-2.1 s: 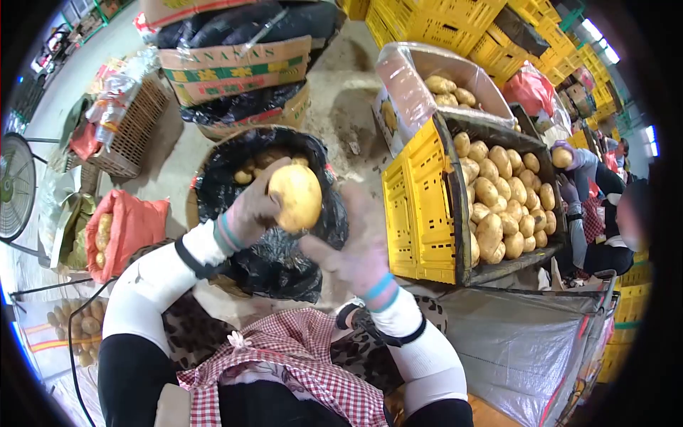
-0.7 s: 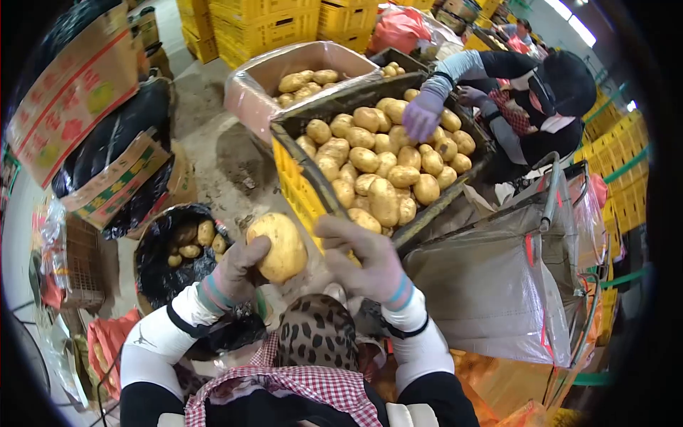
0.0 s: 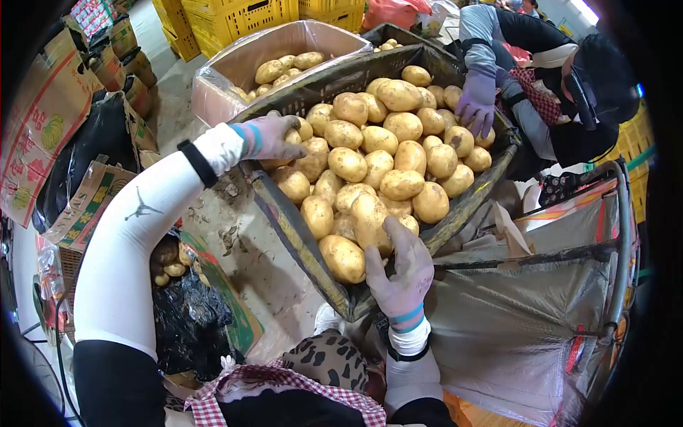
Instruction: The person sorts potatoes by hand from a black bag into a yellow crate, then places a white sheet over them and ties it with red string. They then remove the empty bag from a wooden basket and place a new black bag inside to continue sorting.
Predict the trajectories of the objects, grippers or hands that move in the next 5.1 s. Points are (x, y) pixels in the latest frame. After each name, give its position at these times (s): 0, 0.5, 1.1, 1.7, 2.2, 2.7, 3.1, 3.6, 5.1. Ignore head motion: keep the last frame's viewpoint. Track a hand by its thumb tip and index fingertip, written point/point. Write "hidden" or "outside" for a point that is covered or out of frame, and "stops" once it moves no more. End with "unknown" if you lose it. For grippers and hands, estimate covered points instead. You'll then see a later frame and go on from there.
round speckled potato: hidden hidden (205, 259) (190, 260) (282, 266) (321, 179) stops
small potato: hidden hidden hidden hidden hidden hidden (211, 277) (201, 267) hidden
smooth oval potato: (430, 202) (430, 202) (430, 202) (430, 202) (430, 202) (430, 202) (430, 202) (430, 202) (469, 237)
long potato: (370, 222) (370, 222) (370, 222) (370, 222) (370, 222) (370, 222) (370, 222) (370, 222) (379, 238)
left hand: (298, 154)/(293, 125) (279, 157)/(284, 114) (208, 269)/(194, 263) (151, 271)/(192, 245) (288, 304)/(263, 234) (292, 184)/(301, 153) (166, 276)/(164, 275) (209, 272)/(200, 259) (373, 237)/(383, 203)
right hand: (371, 250)/(392, 221) (371, 245)/(389, 221) (379, 239)/(394, 215) (353, 263)/(366, 230) (349, 288)/(353, 254) (382, 241)/(399, 219) (379, 239)/(391, 217) (382, 233)/(395, 214) (469, 261)/(489, 227)

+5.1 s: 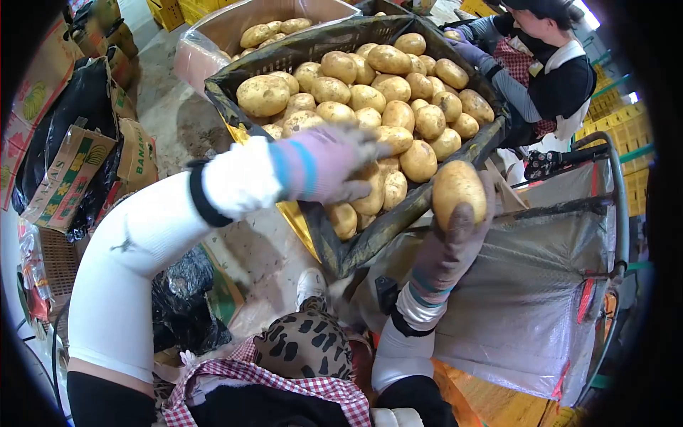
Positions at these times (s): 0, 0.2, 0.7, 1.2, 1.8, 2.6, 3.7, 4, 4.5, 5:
small potato: hidden hidden (375, 69) (338, 42) (309, 90) hidden hidden hidden hidden hidden
smooth oval potato: (459, 195) (443, 191) (419, 158) stops
left hand: (364, 183)/(375, 149) (347, 184)/(341, 160) (399, 95)/(380, 74) (335, 62)/(337, 29) (316, 79)/(321, 62) (148, 265)/(142, 255) unknown
right hand: (469, 204)/(485, 177) (443, 197)/(470, 164) (390, 188)/(434, 152) (375, 189)/(410, 152) (374, 186)/(394, 156) (371, 178)/(387, 155) (371, 365)/(384, 346) (366, 375)/(382, 356) (359, 317)/(382, 291) (311, 257)/(341, 203)

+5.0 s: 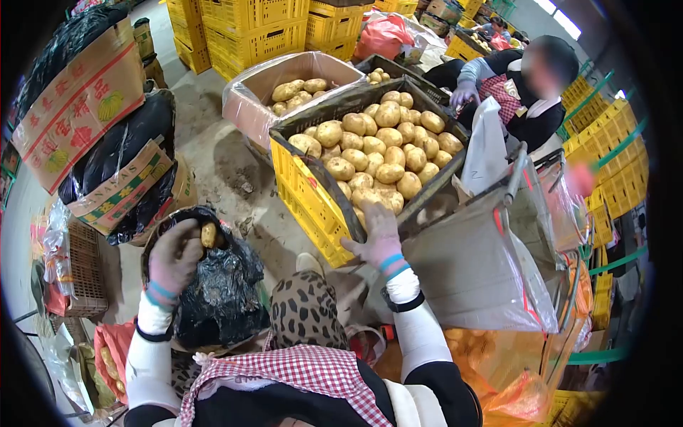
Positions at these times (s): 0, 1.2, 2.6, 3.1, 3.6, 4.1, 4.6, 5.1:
red string: hidden hidden hidden (404, 99) (373, 133) (409, 139) (389, 134) (386, 132)
black crate liner: (326, 184) (316, 176) (367, 184) (379, 169) (365, 199) (376, 194) (390, 174) (368, 191)
white sheet: (486, 147) (486, 147) (486, 147) (486, 147) (486, 147) (409, 127) (406, 129) (377, 141)
left hand: (197, 243)/(192, 224) (275, 111)/(271, 120) (289, 87)/(301, 86) (414, 86)/(409, 90) (406, 104)/(398, 95) (423, 120)/(411, 92) (435, 113)/(428, 81) (368, 124)/(361, 126)
right hand: (348, 238)/(365, 205) (358, 193)/(367, 170) (416, 184)/(419, 171) (393, 113)/(383, 118) (424, 115)/(411, 125) (410, 142)/(397, 144) (412, 146)/(401, 154) (421, 115)/(411, 123)

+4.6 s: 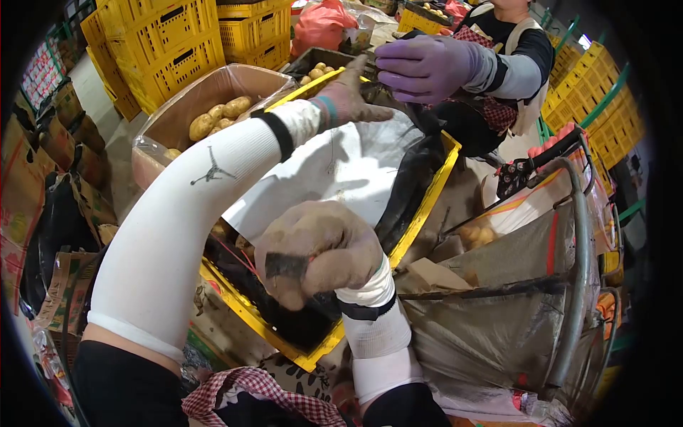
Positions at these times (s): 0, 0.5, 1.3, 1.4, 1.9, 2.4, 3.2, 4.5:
red string: (251, 262) (305, 182) (308, 192) (329, 172) (306, 184) (283, 198) (274, 199) (302, 162)
black crate liner: (293, 318) (286, 305) (273, 309) (274, 309) (265, 310) (246, 317) stops
white sheet: (336, 171) (288, 210) stops
left hand: (391, 117)/(371, 65) (279, 166)/(271, 172) (323, 151)/(327, 199) (330, 146)/(344, 187) (270, 131)/(279, 140) (275, 182)/(284, 194) (233, 249)/(253, 239) (292, 161)/(295, 171)
right hand: (310, 291)/(297, 291) (357, 141)/(340, 161) (358, 127)/(346, 140) (361, 128)/(347, 140) (327, 253)/(328, 250) (301, 144)/(296, 141) (291, 165)/(283, 172) (301, 172)/(301, 161)

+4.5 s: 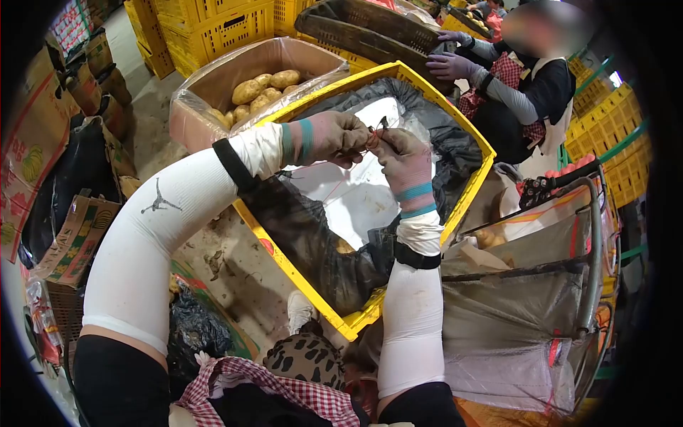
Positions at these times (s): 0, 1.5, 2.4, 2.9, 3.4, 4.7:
red string: (372, 139) (368, 177) (368, 177) hidden hidden hidden
empty yellow crate with dark liner: (374, 37) (374, 37) (374, 37) (384, 181) (373, 196) (321, 191)
left hand: (372, 134)/(369, 145) (271, 217)/(281, 178) (147, 193)/(122, 117) (243, 281)/(188, 142) (282, 234)/(297, 157) outside/(104, 418)
right hand: (374, 147)/(375, 137) (346, 282)/(365, 245) (361, 287)/(394, 262) (330, 339)/(356, 308) (334, 331)/(363, 307) unknown

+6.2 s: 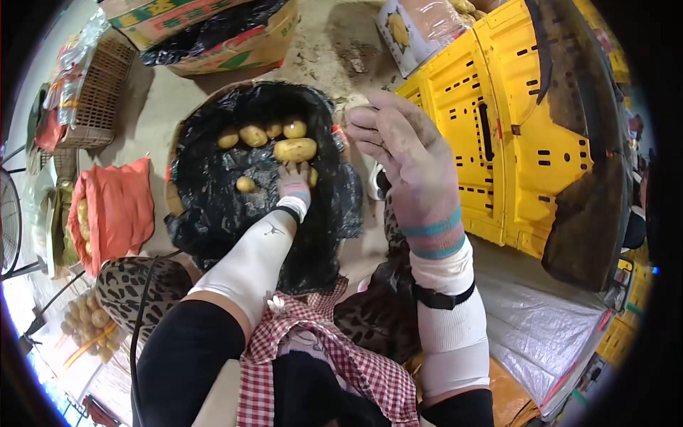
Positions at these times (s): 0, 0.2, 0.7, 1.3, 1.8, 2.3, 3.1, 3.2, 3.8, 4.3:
blemished oval potato: (309, 176) (298, 172) (204, 174) (155, 173) hidden hidden hidden hidden hidden hidden
long scuffed potato: (295, 151) (295, 151) (295, 151) (295, 151) (295, 151) (295, 151) (245, 151) (203, 198) (173, 169) (159, 178)
left hand: (302, 181)/(301, 164) (306, 172)/(304, 177) (145, 179)/(156, 149) (142, 198)/(145, 156) unknown
right hand: (387, 116)/(370, 101) (377, 108)/(360, 95) (227, 132)/(194, 177) (184, 196)/(204, 190) (220, 204)/(221, 186) (353, 116)/(341, 108) (283, 125)/(313, 93) (229, 168)/(255, 116) (182, 156)/(188, 141) (164, 183)/(172, 150)

